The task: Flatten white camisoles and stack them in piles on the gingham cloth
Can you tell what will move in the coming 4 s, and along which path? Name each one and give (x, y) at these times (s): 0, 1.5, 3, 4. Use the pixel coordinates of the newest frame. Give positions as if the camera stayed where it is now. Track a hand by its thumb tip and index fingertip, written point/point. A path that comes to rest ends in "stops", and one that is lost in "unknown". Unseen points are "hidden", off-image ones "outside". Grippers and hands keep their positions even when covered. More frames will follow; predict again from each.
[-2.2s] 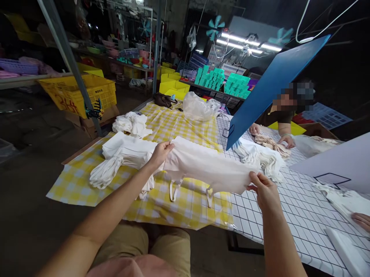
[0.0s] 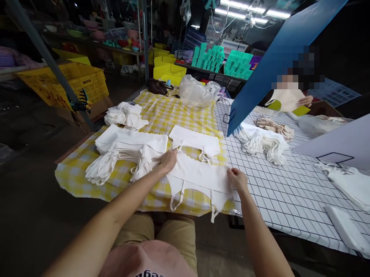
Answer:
left hand: (175, 154)/(177, 154) (180, 196)/(181, 199) (181, 160)/(183, 162) (183, 165)/(184, 162)
right hand: (228, 170)/(229, 173) (213, 195)/(215, 200) (219, 178)/(218, 180) (223, 181)/(223, 179)

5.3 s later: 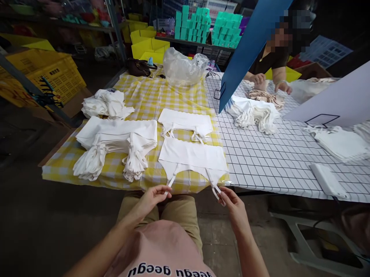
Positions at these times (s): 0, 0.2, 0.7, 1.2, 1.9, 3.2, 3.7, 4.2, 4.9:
white camisole: (194, 158) (193, 158) (193, 158) (193, 158) (200, 149) (137, 72) (40, 117) (114, 133) (122, 128)
left hand: (168, 195)/(172, 191) (170, 208)/(176, 201) (157, 182)/(163, 179) unknown
right hand: (221, 191)/(220, 188) (218, 196)/(217, 193) (228, 191)/(228, 189) (219, 151)/(220, 152) (233, 138)/(232, 142) (226, 33)/(224, 53) (139, 88)/(148, 102) (154, 122)/(158, 128) (155, 123)/(156, 127)

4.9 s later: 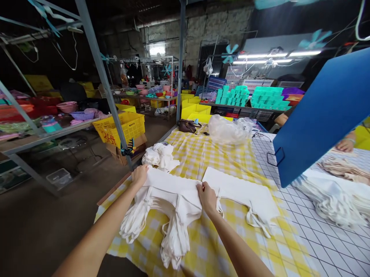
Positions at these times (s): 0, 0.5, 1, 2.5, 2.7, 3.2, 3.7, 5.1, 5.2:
white camisole: (240, 191) (240, 191) (240, 191) (239, 189) (247, 189) (299, 266) (255, 262) (241, 248) (240, 248)
left hand: (148, 167)/(147, 169) (154, 175)/(155, 176) (189, 170)/(190, 170) (216, 166)/(216, 166) (221, 165)/(221, 165) (218, 187)/(218, 184) (210, 220)/(214, 214) outside outside
right hand: (199, 185)/(199, 188) (201, 188)/(201, 185) (262, 199)/(263, 196) (271, 196)/(262, 192) (288, 203)/(276, 195) outside outside/(295, 264) outside outside

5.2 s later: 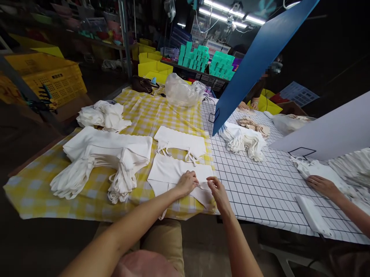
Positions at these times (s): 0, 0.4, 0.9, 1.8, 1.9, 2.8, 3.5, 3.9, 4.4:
left hand: (198, 184)/(199, 185) (198, 183)/(198, 183) (198, 182)/(197, 184) (198, 182)/(197, 183) (197, 182)/(197, 183) (181, 184)/(188, 174) (169, 194)/(167, 193) (165, 183)/(168, 184) (166, 165)/(169, 167)
right hand: (208, 180)/(206, 181) (200, 183)/(200, 183) (201, 176)/(198, 172) (201, 181)/(201, 184) (201, 181)/(201, 184) (205, 180)/(206, 183) (177, 183)/(174, 182) (197, 179)/(190, 176) (196, 184)/(197, 185)

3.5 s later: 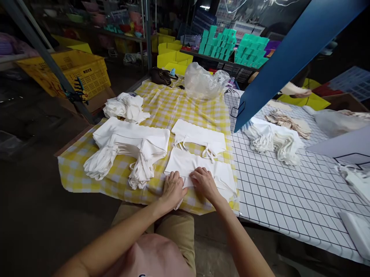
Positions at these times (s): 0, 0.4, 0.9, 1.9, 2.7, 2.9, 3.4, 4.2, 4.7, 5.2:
white camisole: (198, 168) (198, 169) (199, 173) (199, 173) (199, 174) (200, 174) stops
left hand: (185, 188)/(182, 187) (181, 177)/(184, 178) (183, 159)/(185, 161) (183, 158)/(185, 159) (181, 157)/(185, 159) (181, 159)/(184, 159) (180, 160)/(183, 160) (177, 211)/(175, 208) (168, 195)/(174, 192) (176, 152)/(175, 151)
right hand: (193, 178)/(190, 177) (214, 177)/(207, 173) (214, 182)/(215, 184) (218, 172)/(218, 173) (221, 176)/(219, 175) (222, 178)/(219, 177) (222, 181)/(221, 183) (231, 210)/(231, 208) (238, 207)/(238, 207) (229, 167)/(231, 170)

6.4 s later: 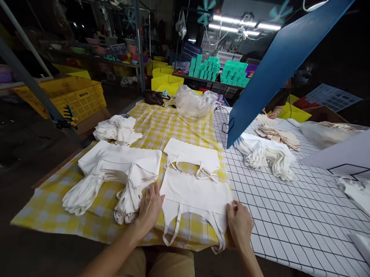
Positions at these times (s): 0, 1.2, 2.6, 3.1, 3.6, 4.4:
white camisole: (195, 195) (194, 206) (192, 204) (200, 198) (195, 197) (193, 202)
left hand: (161, 194)/(158, 185) (159, 201)/(161, 192) (164, 187)/(160, 186) (172, 196)/(173, 192) (174, 253)/(174, 251) (162, 268)/(167, 251)
right hand: (229, 203)/(231, 201) (233, 211)/(232, 207) (223, 195)/(225, 199) (237, 208)/(237, 209) (215, 252)/(216, 256) outside/(218, 266)

